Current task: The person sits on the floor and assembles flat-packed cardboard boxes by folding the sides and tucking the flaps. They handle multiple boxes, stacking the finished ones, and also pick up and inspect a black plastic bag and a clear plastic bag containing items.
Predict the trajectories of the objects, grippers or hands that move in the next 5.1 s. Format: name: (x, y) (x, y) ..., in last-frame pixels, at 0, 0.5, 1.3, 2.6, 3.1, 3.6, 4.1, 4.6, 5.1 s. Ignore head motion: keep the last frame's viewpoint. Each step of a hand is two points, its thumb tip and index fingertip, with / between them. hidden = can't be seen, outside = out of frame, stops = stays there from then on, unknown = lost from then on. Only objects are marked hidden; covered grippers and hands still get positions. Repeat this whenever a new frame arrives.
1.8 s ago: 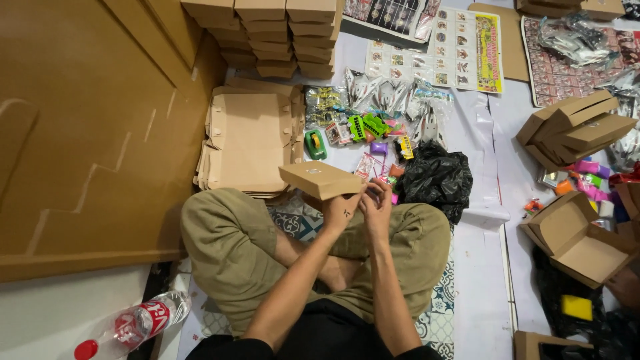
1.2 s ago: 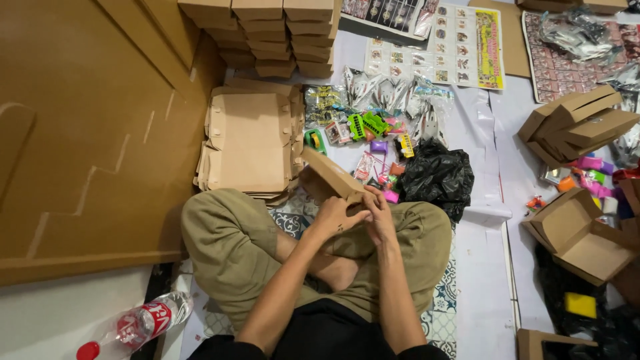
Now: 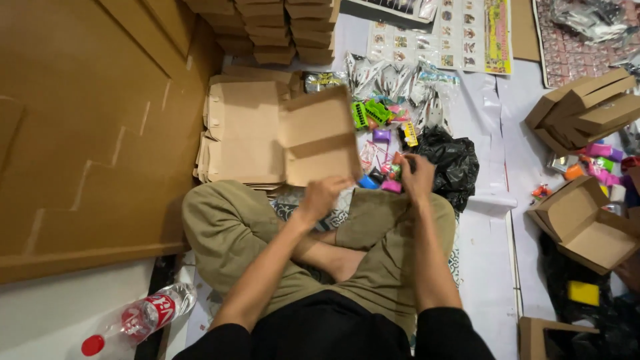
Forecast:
brown cardboard box with hinged lid: (320, 138) (267, 109) (260, 121) stops
small black plastic bag: (443, 165) (445, 164) (342, 197) (365, 199) (358, 197) (339, 188) (365, 185) (356, 169) (357, 169)
left hand: (340, 188)/(352, 186) (300, 155)/(309, 151) (332, 172)/(339, 172) (363, 202)/(368, 192) (353, 192)/(350, 183) (317, 170)/(318, 164) (352, 188)/(359, 180) (344, 170)/(346, 156) (337, 165)/(336, 162)
right hand: (400, 159)/(404, 156) (420, 179)/(420, 182) (354, 199)/(348, 191) (391, 173)/(379, 174) (355, 196)/(360, 186) (364, 195)/(373, 172) (381, 185)/(377, 159) (430, 131)/(436, 125) (431, 120)/(463, 108)

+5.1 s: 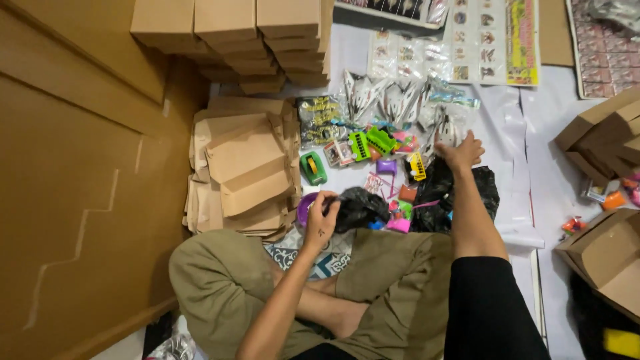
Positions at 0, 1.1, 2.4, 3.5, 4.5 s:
small black plastic bag: (359, 208) (344, 173) (334, 197) (382, 200) (339, 188)
clear packet with white toy plane: (444, 128) (335, 224) (337, 242) hidden hidden
left hand: (338, 201)/(337, 198) (327, 193)/(331, 178) (343, 213)/(355, 204) (343, 245)/(332, 209) (328, 196)/(309, 191)
right hand: (436, 144)/(470, 131) (341, 228)/(347, 225) (355, 240)/(343, 228) (397, 218)/(398, 222) (365, 251)/(361, 241)

